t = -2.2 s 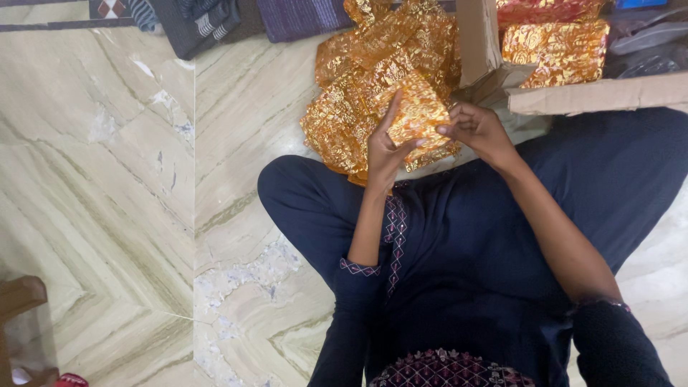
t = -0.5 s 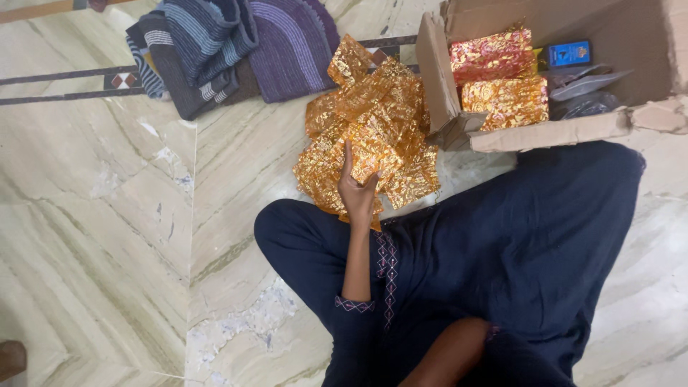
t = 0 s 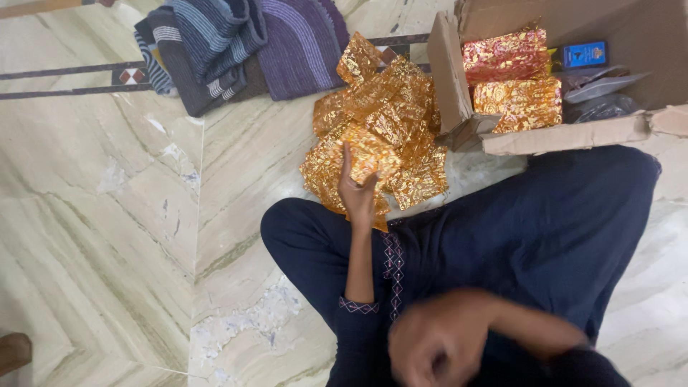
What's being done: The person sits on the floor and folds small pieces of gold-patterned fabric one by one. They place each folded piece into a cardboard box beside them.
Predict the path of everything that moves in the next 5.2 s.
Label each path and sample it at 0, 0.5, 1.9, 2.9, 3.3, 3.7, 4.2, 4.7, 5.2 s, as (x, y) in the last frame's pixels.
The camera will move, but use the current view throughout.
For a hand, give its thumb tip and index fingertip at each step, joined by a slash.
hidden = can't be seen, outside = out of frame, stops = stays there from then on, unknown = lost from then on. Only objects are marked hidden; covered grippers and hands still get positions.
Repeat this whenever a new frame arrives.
stack of gold-patterned fabric pieces: (370, 154) (352, 165) (411, 162) (407, 169) (408, 194) (406, 203) (420, 209) (407, 210) (408, 208)
gold-patterned fabric piece: (419, 181) (419, 181) (417, 203) (419, 202) (424, 197) (421, 194) (413, 176) (414, 186) (410, 168)
left hand: (378, 174)/(346, 143) (346, 161)/(329, 147) (414, 180)/(416, 173) (407, 177)/(407, 176) (415, 184)/(408, 191) (414, 185)/(402, 196) (417, 191)/(411, 194) (410, 187)/(404, 186) (414, 186)/(404, 191)
right hand: (429, 381)/(429, 368) (431, 190)/(451, 173) (428, 182)/(429, 170) (439, 179)/(441, 170) (437, 176)/(439, 177) (439, 176)/(440, 175) (434, 179)/(434, 177) (436, 180)/(434, 177) (429, 179)/(448, 189)

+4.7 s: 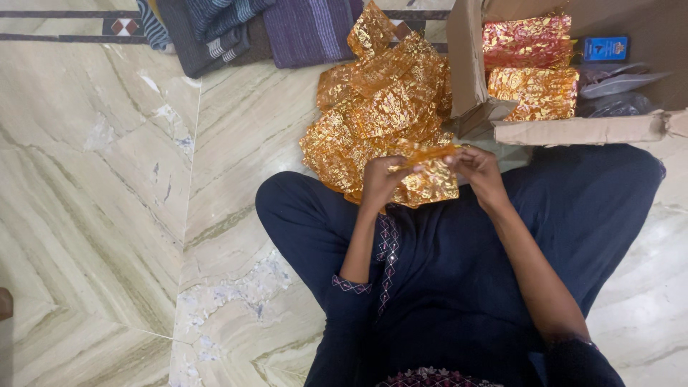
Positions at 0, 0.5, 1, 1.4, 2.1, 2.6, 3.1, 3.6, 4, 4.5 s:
stack of gold-patterned fabric pieces: (414, 191) (415, 189) (407, 189) (411, 192) (414, 198) (414, 196) (420, 204) (397, 169) (398, 166) (424, 171)
gold-patterned fabric piece: (432, 168) (430, 148) (423, 151) (425, 142) (428, 154) (428, 152) (443, 154) (444, 157) (433, 164) (427, 168)
left hand: (420, 167)/(413, 165) (423, 166)/(412, 171) (413, 165)/(400, 175) (420, 170)/(416, 171) (423, 173)/(408, 187) (421, 172)/(416, 176) (432, 186)/(415, 189) (403, 164)/(404, 159) (406, 163)/(408, 152) (405, 166)/(403, 145)
right hand: (447, 162)/(445, 159) (440, 160)/(459, 171) (434, 172)/(435, 166) (442, 165)/(447, 168) (437, 171)/(435, 165) (450, 167)/(455, 166) (452, 160)/(451, 145) (456, 164)/(452, 146) (442, 171)/(437, 155) (434, 171)/(436, 163)

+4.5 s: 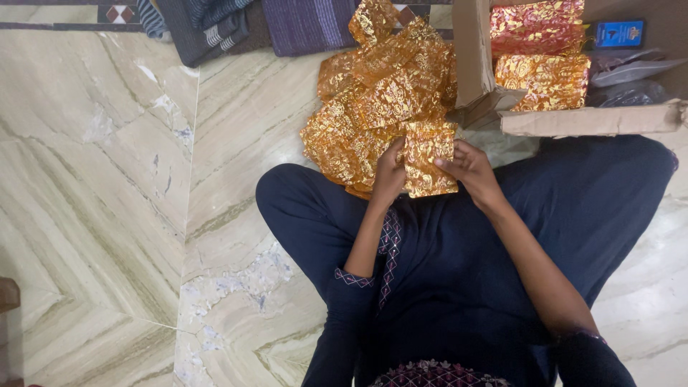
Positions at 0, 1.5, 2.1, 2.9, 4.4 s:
left hand: (408, 156)/(406, 134) (414, 145)/(418, 143) (412, 143)/(399, 120) (425, 167)/(411, 128) (433, 178)/(433, 139)
right hand: (438, 161)/(440, 153) (444, 152)/(451, 146) (444, 153)/(455, 143) (452, 151)/(466, 135) (450, 157)/(467, 111)

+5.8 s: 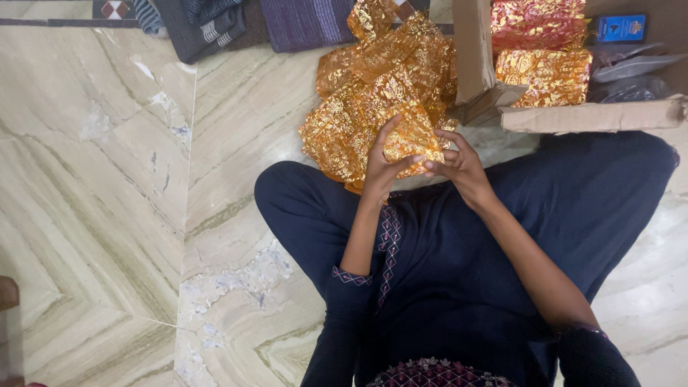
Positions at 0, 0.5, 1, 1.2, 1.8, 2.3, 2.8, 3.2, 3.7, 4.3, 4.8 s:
stack of gold-patterned fabric pieces: (413, 142) (334, 126) (336, 128) (335, 127) (324, 129) (332, 128) (366, 124) (358, 127) stops
gold-patterned fabric piece: hidden hidden hidden (415, 132) (397, 155) (392, 162) (429, 175) (415, 161) (407, 155) stops
left hand: (421, 158)/(401, 117) (349, 137)/(316, 109) (344, 137)/(311, 113) (345, 137)/(311, 113) (341, 136)/(304, 117) (352, 139)/(314, 117) (368, 128)/(363, 109) (401, 143)/(391, 159) (383, 131)/(375, 157) (388, 133)/(379, 160) (399, 137)/(397, 149)
right hand: (429, 164)/(434, 132) (368, 184)/(369, 151) (390, 153)/(383, 140) (425, 126)/(428, 111) (466, 122)/(465, 115) (413, 160)/(411, 132) (426, 147)/(425, 136) (420, 142)/(421, 126) (425, 141)/(426, 119) (424, 144)/(424, 128) (414, 157)/(416, 136)

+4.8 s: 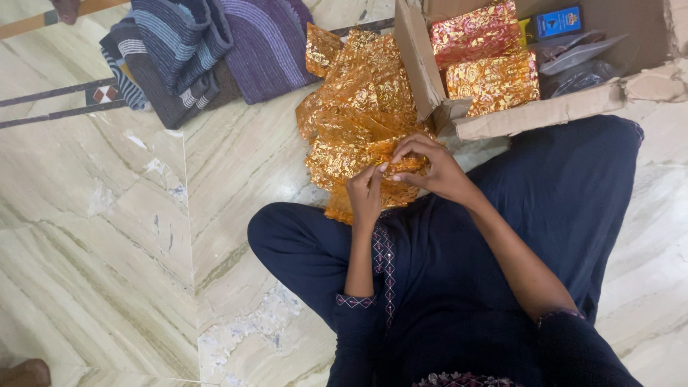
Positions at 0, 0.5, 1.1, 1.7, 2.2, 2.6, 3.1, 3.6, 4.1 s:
stack of gold-patterned fabric pieces: (342, 160) (341, 159) (340, 160) (338, 159) (339, 159) (337, 159) (337, 161) (337, 159) (360, 158)
gold-patterned fabric piece: (396, 177) (400, 178) (400, 180) (384, 169) (392, 169) (395, 168) (396, 162) (382, 154) (377, 154)
left hand: (382, 164)/(383, 175) (386, 167)/(378, 187) (385, 164)/(380, 183) (364, 157)/(366, 177) (371, 158)/(377, 166) (369, 159)/(374, 161) (385, 163)/(386, 180) (367, 161)/(372, 174) (351, 158)/(354, 155)
right hand: (395, 181)/(393, 161) (402, 173)/(387, 159) (399, 174)/(389, 159) (400, 175)/(406, 166) (401, 161)/(404, 151) (408, 152)/(414, 140) (406, 151)/(415, 135) (397, 156)/(413, 130) (380, 177)/(383, 163)

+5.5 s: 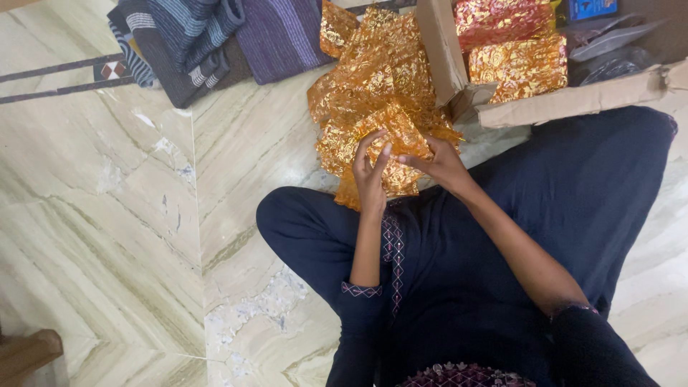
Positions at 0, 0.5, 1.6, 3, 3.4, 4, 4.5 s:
stack of gold-patterned fabric pieces: (387, 134) (384, 139) (337, 152) (361, 143) stops
gold-patterned fabric piece: (401, 181) (401, 181) (397, 177) (412, 169) (410, 175) (410, 180) (411, 181)
left hand: (390, 147)/(384, 133) (388, 146)/(383, 136) (338, 151)/(318, 139) (389, 149)/(393, 150) stops
right hand: (402, 160)/(404, 139) (398, 161)/(409, 134) (399, 180)/(397, 170) (418, 157)/(428, 114) (419, 154)/(422, 140) (420, 161)/(422, 150) (426, 155)/(432, 151)

